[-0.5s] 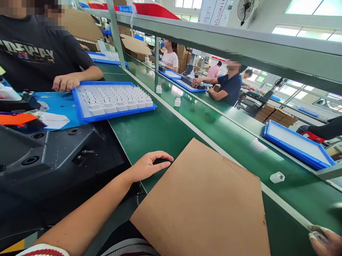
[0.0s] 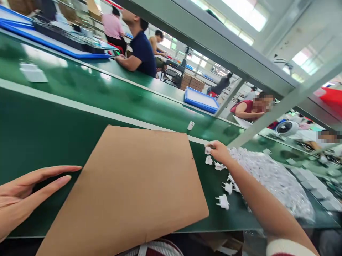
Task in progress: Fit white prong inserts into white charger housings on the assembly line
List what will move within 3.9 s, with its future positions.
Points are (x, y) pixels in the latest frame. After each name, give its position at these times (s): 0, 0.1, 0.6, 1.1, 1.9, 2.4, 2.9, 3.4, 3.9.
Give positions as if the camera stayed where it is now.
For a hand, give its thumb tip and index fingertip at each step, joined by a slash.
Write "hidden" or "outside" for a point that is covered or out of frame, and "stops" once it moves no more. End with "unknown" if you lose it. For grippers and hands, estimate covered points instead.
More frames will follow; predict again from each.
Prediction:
white charger housing: (191, 126) (191, 126) (191, 126) (180, 121) (181, 163) (180, 163) (176, 162) stops
white prong insert: (208, 149) (205, 151) (190, 157) (185, 162) (190, 158) (187, 157) (180, 160) stops
right hand: (207, 149)/(205, 147) (205, 150)/(203, 149) (187, 152)/(186, 153) (188, 167)/(181, 162) (189, 161)/(190, 154) (187, 158)/(188, 154) (185, 162)/(181, 157) (187, 163)/(180, 159) (189, 164)/(180, 160)

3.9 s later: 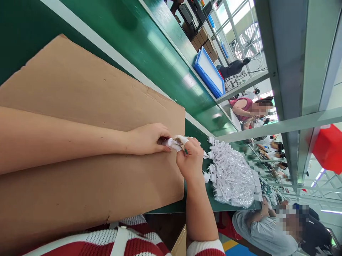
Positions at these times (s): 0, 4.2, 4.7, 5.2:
white charger housing: (168, 142) hidden hidden (193, 139)
white prong insert: (173, 142) hidden hidden (187, 140)
right hand: (181, 148)/(172, 140) (180, 141)/(175, 143) (177, 140)/(177, 146) (183, 137)/(189, 131)

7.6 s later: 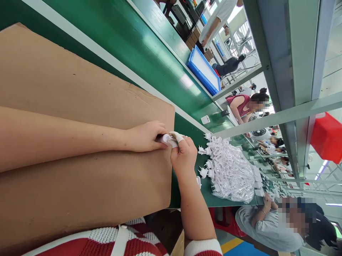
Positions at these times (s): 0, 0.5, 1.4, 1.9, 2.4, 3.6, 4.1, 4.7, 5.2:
white charger housing: (164, 139) (172, 142) (118, 30) stops
white prong insert: (169, 139) (177, 142) (191, 83) (191, 83) (191, 83) (191, 83) (191, 83) hidden hidden
white charger housing: (205, 120) (205, 120) (205, 120) (189, 110) (166, 139) (166, 139) (173, 137) (178, 89) (175, 85)
white prong insert: hidden hidden (197, 145) (218, 146) (193, 143) (172, 139) (184, 141) (185, 87) (180, 80)
left hand: (170, 146)/(162, 144) (171, 147)/(164, 144) (190, 99)/(186, 84) (189, 116)/(191, 111) (172, 148)/(169, 143) (171, 145)/(165, 144) (174, 141)/(168, 138) (181, 92)/(166, 89) (192, 106)/(192, 101)
right hand: (176, 143)/(169, 134) (172, 142)/(169, 132) (185, 146)/(181, 135) (193, 137)/(194, 131) (181, 141)/(183, 133) (177, 141)/(170, 141) (181, 135)/(190, 122) (199, 136)/(203, 133) (191, 138)/(193, 136)

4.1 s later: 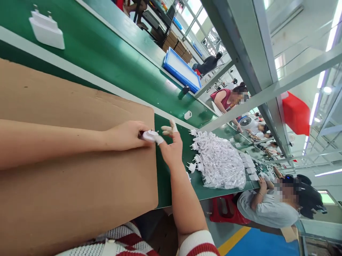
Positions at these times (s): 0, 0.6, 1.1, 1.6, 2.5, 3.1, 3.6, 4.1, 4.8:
white charger housing: (148, 136) (150, 88) (139, 83) stops
white prong insert: (153, 135) (153, 84) (142, 77) (142, 77) (142, 77) (142, 77) (142, 77) (142, 77) hidden
white charger housing: (188, 114) (188, 114) (188, 114) (181, 113) (129, 131) (127, 134) (123, 137) (114, 136) (114, 136)
white prong insert: hidden hidden (182, 134) (191, 130) (135, 130) (133, 133) (131, 136) (119, 135) (119, 134)
left hand: (153, 140)/(148, 138) (156, 92)/(141, 91) (171, 104)/(170, 99) (172, 114)/(171, 110) (148, 143)/(142, 142) (148, 144)/(141, 143) (147, 144)/(140, 144) stops
right hand: (160, 134)/(168, 120) (184, 133)/(187, 130) (175, 136)/(177, 133) (181, 127)/(182, 124) (154, 141)/(144, 130) (158, 140)/(144, 135) (157, 139)/(144, 139) (158, 138)/(146, 141) (148, 139)/(145, 135)

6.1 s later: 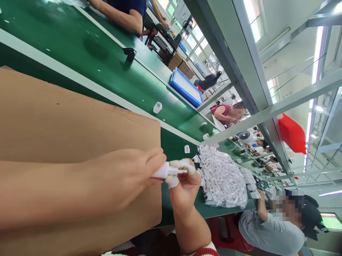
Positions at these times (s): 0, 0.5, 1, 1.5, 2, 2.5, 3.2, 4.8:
white charger housing: (161, 171) (154, 115) (139, 90) (139, 90) (139, 90) (139, 90) hidden hidden
white prong insert: (173, 171) (158, 106) (141, 84) (141, 84) (141, 84) (141, 84) hidden hidden
white charger housing: (158, 107) (158, 107) (158, 107) (151, 101) (154, 146) (150, 146) hidden (115, 82)
white prong insert: hidden hidden (180, 143) (174, 143) (165, 147) (157, 146) hidden (117, 74)
white charger housing: (206, 137) (206, 137) (206, 137) (206, 137) (206, 137) (206, 137) (206, 137) (169, 137)
right hand: (165, 172)/(170, 165) (183, 150)/(188, 141) (178, 147)/(181, 140) (172, 146)/(174, 138) (164, 147)/(166, 142) (161, 147)/(154, 142) (164, 143)/(168, 136) (176, 142)/(178, 138)

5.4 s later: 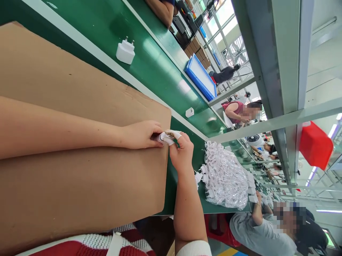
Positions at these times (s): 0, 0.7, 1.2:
right hand: (172, 140)/(164, 132) (168, 139)/(164, 133) (192, 183)/(198, 173)

